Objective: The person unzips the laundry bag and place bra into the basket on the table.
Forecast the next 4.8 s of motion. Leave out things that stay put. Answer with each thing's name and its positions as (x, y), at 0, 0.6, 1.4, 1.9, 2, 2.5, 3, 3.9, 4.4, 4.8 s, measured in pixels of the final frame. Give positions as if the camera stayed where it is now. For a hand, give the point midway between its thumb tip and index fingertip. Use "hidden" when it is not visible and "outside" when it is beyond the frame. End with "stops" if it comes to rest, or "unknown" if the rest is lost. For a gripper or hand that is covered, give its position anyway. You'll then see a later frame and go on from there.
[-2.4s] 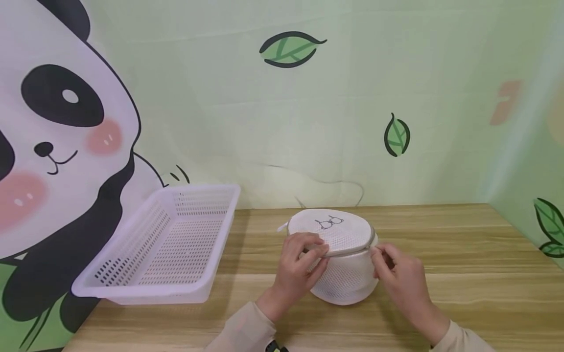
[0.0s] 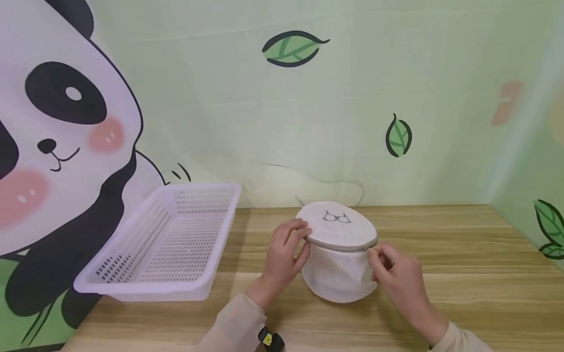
left hand: (304, 231) (314, 237) (333, 248) (334, 248) (334, 248) (334, 251) (333, 252) (330, 251) stops
right hand: (359, 250) (357, 252) (349, 258) (345, 260) (345, 260) (343, 262) (341, 265) (345, 261) (348, 261) (349, 258)

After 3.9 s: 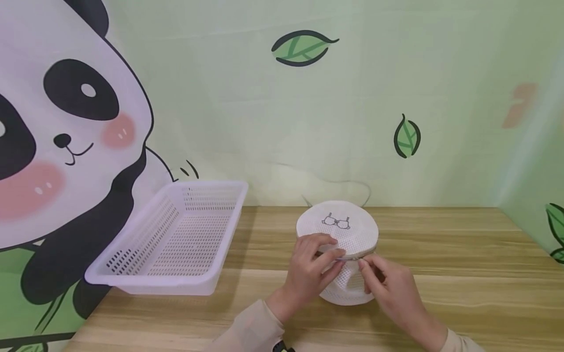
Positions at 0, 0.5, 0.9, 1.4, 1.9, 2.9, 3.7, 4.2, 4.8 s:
right hand: (351, 261) (353, 261) (355, 257) (357, 254) (359, 253) (363, 250) (365, 248) stops

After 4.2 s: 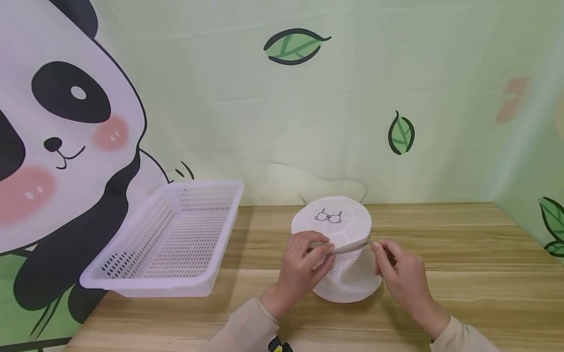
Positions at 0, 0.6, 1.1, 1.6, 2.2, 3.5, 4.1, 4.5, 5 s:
left hand: (326, 244) (326, 244) (323, 242) (321, 241) (316, 237) (322, 238) (335, 244) stops
right hand: (362, 243) (364, 242) (364, 243) (364, 241) (367, 240) (358, 249) (353, 252) (349, 254) (346, 259)

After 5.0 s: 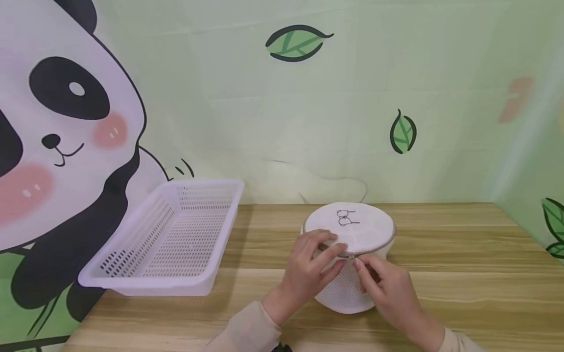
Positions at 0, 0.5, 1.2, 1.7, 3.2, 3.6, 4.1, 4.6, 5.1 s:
left hand: (337, 247) (335, 248) (333, 248) (331, 248) (326, 247) (324, 246) (322, 244) (319, 243) (316, 241)
right hand: (347, 259) (345, 260) (346, 260) (347, 259) (358, 250) (361, 248) (365, 246) (368, 243) (371, 240)

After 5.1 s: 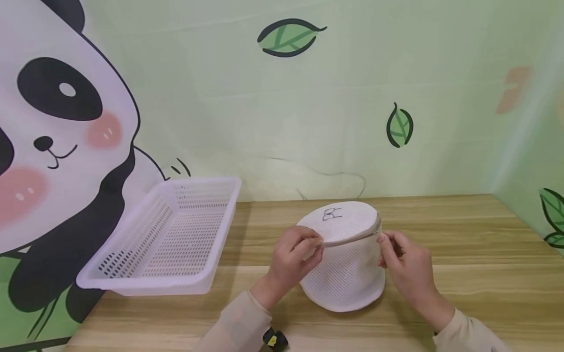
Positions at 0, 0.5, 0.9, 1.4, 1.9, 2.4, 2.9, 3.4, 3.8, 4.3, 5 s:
left hand: (314, 237) (311, 233) (309, 231) (309, 229) (319, 232) (335, 235) (338, 238) (334, 240) (331, 240) (329, 239) (327, 238)
right hand: (368, 235) (369, 235) (369, 235) (366, 240) (363, 242) (358, 245) (356, 247) (350, 251) (347, 253) (351, 251) (357, 249)

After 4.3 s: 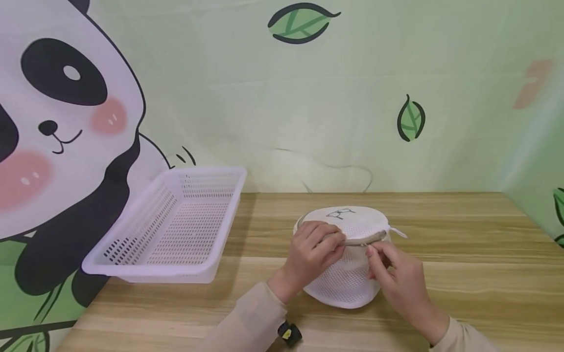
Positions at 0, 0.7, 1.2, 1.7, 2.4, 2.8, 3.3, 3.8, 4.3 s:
left hand: (336, 233) (333, 232) (331, 231) (332, 231) (334, 229) (336, 228) (326, 229) (305, 222) (294, 221)
right hand: (358, 246) (364, 244) (368, 240) (370, 237) (370, 233) (373, 231) (381, 229) (385, 230) (386, 229)

